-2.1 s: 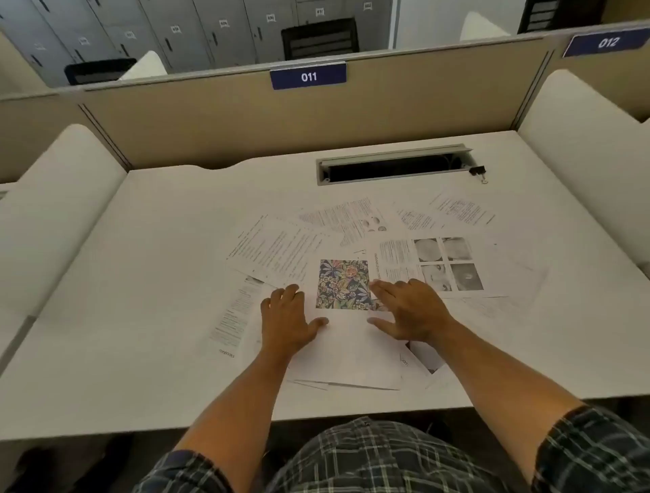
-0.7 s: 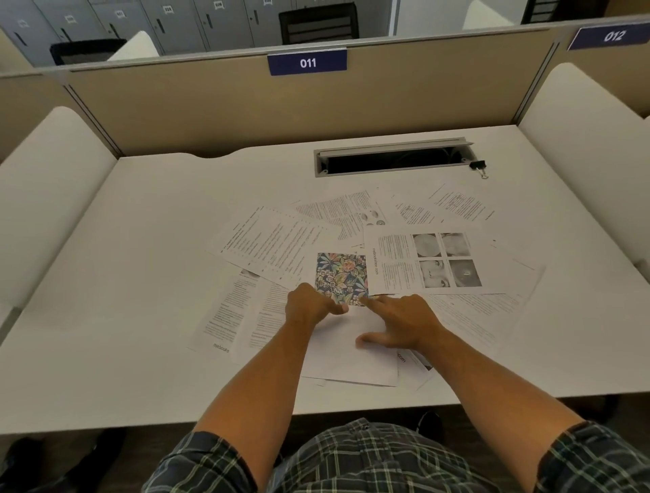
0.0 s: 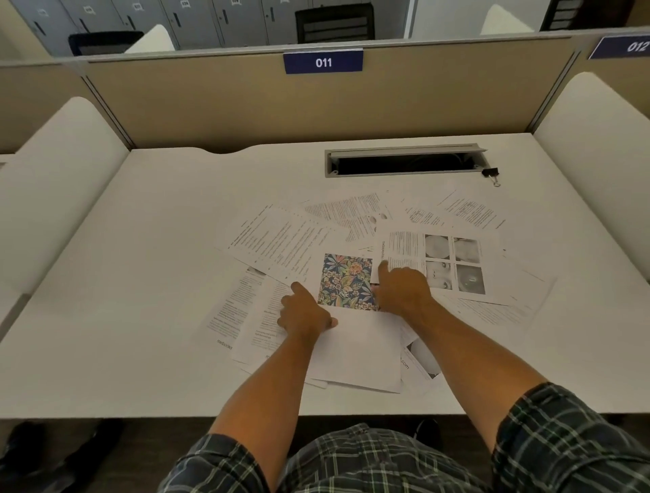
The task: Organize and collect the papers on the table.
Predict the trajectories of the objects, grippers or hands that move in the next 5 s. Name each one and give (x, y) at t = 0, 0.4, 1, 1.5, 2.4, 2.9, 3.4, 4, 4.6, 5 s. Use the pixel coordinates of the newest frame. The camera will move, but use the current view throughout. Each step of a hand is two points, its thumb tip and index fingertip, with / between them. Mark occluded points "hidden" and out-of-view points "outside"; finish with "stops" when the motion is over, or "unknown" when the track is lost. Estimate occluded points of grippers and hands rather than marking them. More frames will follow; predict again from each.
sheet with colorful floral picture: (355, 320) (349, 319) (340, 313) (343, 298) hidden hidden hidden hidden hidden hidden
sheet with four gray photos: (439, 262) (435, 264) (359, 280) (364, 275) (380, 244) (351, 243) (291, 242) (288, 248) (288, 246) (302, 253)
sheet with numbered text list: (282, 244) (282, 244) (282, 244) (282, 244) (282, 244) (282, 244) hidden hidden (302, 238) (345, 180)
left hand: (336, 322)/(297, 292) (315, 300)/(302, 271) (305, 260)/(309, 275) (341, 269)/(343, 252) (355, 255)/(350, 232) (326, 256)/(322, 254) (288, 277)/(288, 270) (281, 289)/(290, 287) (283, 285)/(287, 282) (289, 281)/(287, 281)
right hand: (378, 285)/(388, 257) (391, 278)/(391, 273) (377, 325)/(369, 320) (401, 274)/(423, 255) (397, 250)/(403, 225) (403, 205)/(382, 229) (327, 242)/(345, 224) (328, 249)/(345, 221) (338, 241)/(340, 240) (391, 200)/(392, 201)

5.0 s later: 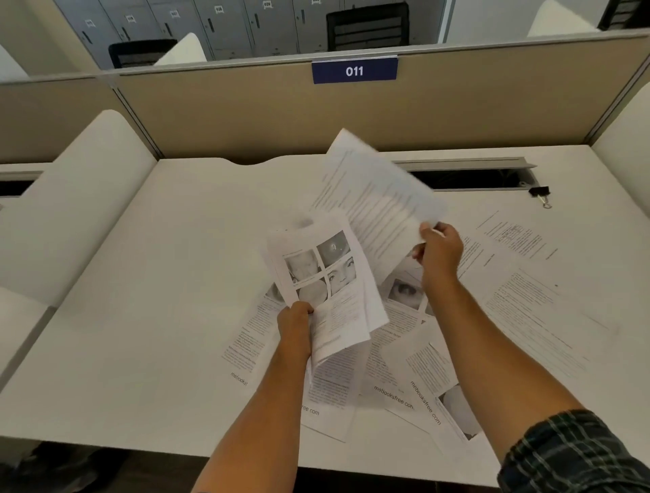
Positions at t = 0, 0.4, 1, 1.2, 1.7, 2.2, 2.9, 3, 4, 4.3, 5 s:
sheet with four gray photos: (324, 285) (342, 292) (328, 290) hidden hidden hidden hidden hidden hidden hidden hidden
sheet with numbered text list: (374, 205) (396, 174) (377, 270) (358, 282) (384, 259) (374, 277) (453, 258) (453, 261) (447, 302) (444, 302) (458, 304)
sheet with two text columns: (330, 374) (330, 374) (330, 374) (330, 374) (330, 374) (330, 374) (330, 374) (330, 374) (305, 349) (277, 354) (381, 317)
left hand: (309, 310)/(307, 311) (321, 308)/(317, 307) (311, 272)/(325, 277) (336, 278)/(331, 273) (351, 282)/(349, 271) (350, 306)/(348, 280) (316, 318)/(281, 296) (317, 318)/(277, 294) (282, 306)/(287, 303) (256, 302)/(263, 299) (344, 267)/(344, 263)
right hand: (425, 227)/(426, 227) (463, 224)/(466, 228) (402, 313)/(405, 300) (392, 324)/(394, 314) (408, 267)/(429, 237) (405, 294)/(408, 273) (458, 273)/(474, 268) (457, 278)/(474, 273) (459, 301)/(477, 293) (457, 302)/(474, 291) (429, 302)/(437, 293)

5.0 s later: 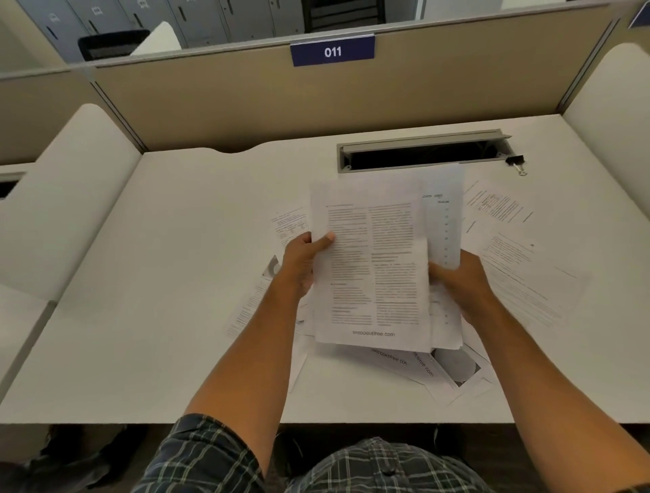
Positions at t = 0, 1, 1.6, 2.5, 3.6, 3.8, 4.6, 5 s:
sheet with two text columns: (370, 264) (411, 263) (447, 263) (451, 256) (469, 243) (470, 240) hidden hidden
sheet with small eye diagrams: (354, 219) (354, 219) (354, 219) (360, 209) (398, 258) (397, 259) (418, 245) (427, 249)
left hand: (335, 238)/(335, 236) (364, 274)/(367, 260) (339, 267)/(333, 249) (333, 249)/(335, 251) (418, 278)/(404, 239) (394, 251)/(331, 227) (385, 251)/(380, 226) (334, 258)/(321, 269)
right hand: (415, 263)/(422, 256) (425, 280)/(430, 269) (459, 271)/(471, 267) (465, 268)/(476, 265) (441, 271)/(436, 266) (443, 272)/(438, 267) (438, 255)/(440, 235) (446, 259)/(448, 255)

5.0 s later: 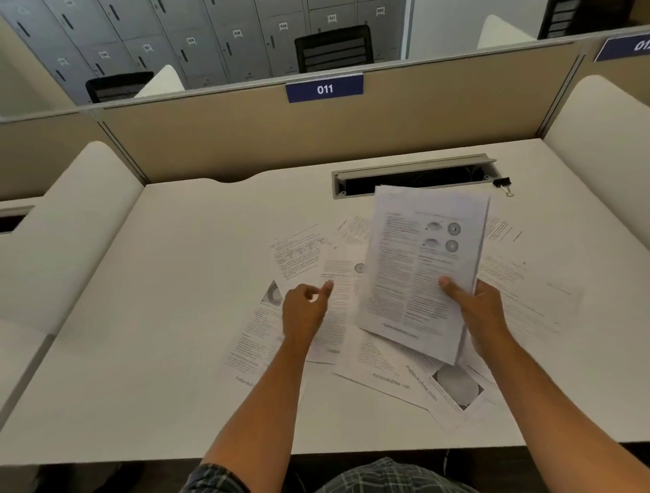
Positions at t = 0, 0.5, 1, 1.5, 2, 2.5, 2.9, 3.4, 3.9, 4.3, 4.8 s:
sheet with small eye diagrams: (421, 270) (418, 297) (418, 299) (421, 299) (411, 297) hidden hidden hidden hidden hidden hidden
sheet with two circular diagrams: (338, 301) (338, 301) (338, 301) (319, 265) (331, 248) (390, 275) (407, 276) (436, 287) (439, 290) (440, 290) (426, 299)
sheet with small table: (305, 266) (305, 266) (305, 266) (305, 266) (305, 266) (305, 266) (305, 266) (305, 266) (305, 266) (320, 267) (321, 222)
left hand: (332, 282)/(320, 294) (332, 301)/(280, 299) (334, 302)/(309, 306) (293, 286)/(296, 295) (307, 266)/(306, 264) (373, 286)/(369, 274) (377, 289)/(374, 274) (320, 301)/(289, 302) (326, 310)/(280, 300) (304, 303)/(295, 298) (304, 273)/(305, 268)
right hand: (440, 280)/(442, 276) (441, 296)/(443, 290) (441, 298)/(444, 292) (445, 297)/(447, 290) (434, 293)/(435, 286) (433, 273)/(423, 274) (421, 299)/(433, 281) (453, 288)/(461, 285) (457, 294)/(465, 294) (458, 293)/(466, 292) (449, 294)/(455, 288)

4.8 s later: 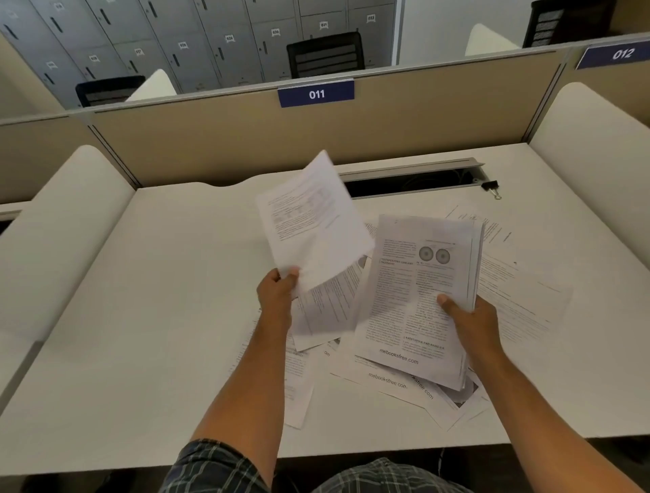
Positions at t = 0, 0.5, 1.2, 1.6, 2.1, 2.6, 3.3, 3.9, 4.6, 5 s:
sheet with two circular diagrams: (416, 299) (451, 292) hidden hidden hidden hidden hidden hidden hidden hidden
sheet with small table: (313, 224) (380, 294) (405, 287) (410, 290) (444, 290) (444, 296) (448, 301) (420, 310) (447, 333) hidden
sheet with two pie charts: (330, 300) (330, 300) (330, 300) (330, 300) (330, 300) (330, 300) (328, 281) (375, 243) (411, 256) (401, 274)
left hand: (298, 275)/(299, 271) (352, 296)/(348, 283) (374, 292)/(369, 261) (343, 315)/(348, 299) (326, 348)/(317, 317) (317, 351)/(316, 306) (300, 300)/(301, 278) (349, 254)/(349, 243) (407, 305)/(385, 263) (367, 290)/(359, 275)
right hand: (440, 295)/(446, 289) (429, 292)/(432, 280) (430, 293)/(434, 269) (430, 294)/(435, 296) (464, 290)/(470, 283) (460, 294)/(465, 291) (465, 298)/(471, 296) (441, 298)/(444, 289) (450, 288)/(446, 273) (430, 296)/(426, 284)

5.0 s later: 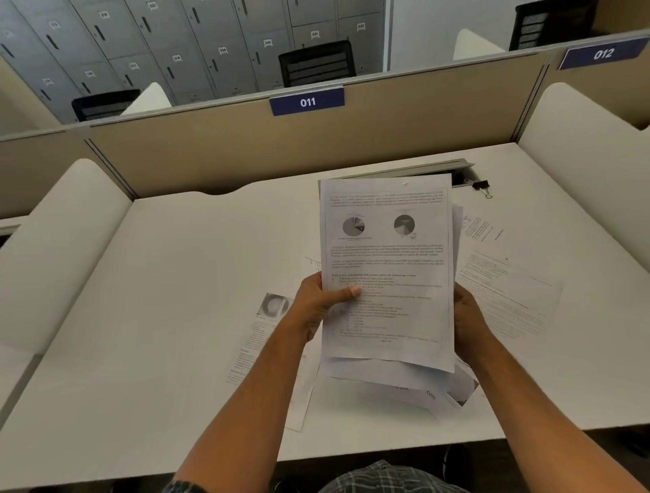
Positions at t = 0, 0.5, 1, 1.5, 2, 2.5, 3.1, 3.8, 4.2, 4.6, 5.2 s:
sheet with two pie charts: (388, 272) (396, 268) (389, 289) (406, 289) (408, 292) (408, 294) (440, 287) hidden hidden hidden hidden
sheet with two eye photos: (266, 348) (266, 348) (266, 348) (266, 348) (278, 343) (276, 277) (370, 288) (368, 281) (358, 273) (329, 288) (328, 296)
sheet with one round photo: (449, 388) (449, 388) (449, 388) (449, 388) (449, 388) (449, 388) (449, 388) (449, 388) (449, 388) (449, 388) (431, 361)
left hand: (360, 291)/(353, 277) (364, 280)/(356, 264) (354, 310)/(351, 294) (298, 332)/(248, 322) (271, 320)/(257, 321) (259, 272)/(258, 279) (354, 275)/(344, 268) (348, 283)/(342, 262) (334, 292)/(330, 290) (313, 303)/(310, 300) (316, 307)/(311, 303)
right hand: (423, 295)/(418, 282) (434, 281)/(426, 255) (409, 293)/(413, 278) (423, 288)/(429, 281) (424, 289)/(432, 276) (427, 288)/(433, 280) (419, 286)/(414, 279) (390, 292)/(395, 266) (394, 301)/(395, 289) (412, 329)/(439, 297) (415, 342)/(425, 296)

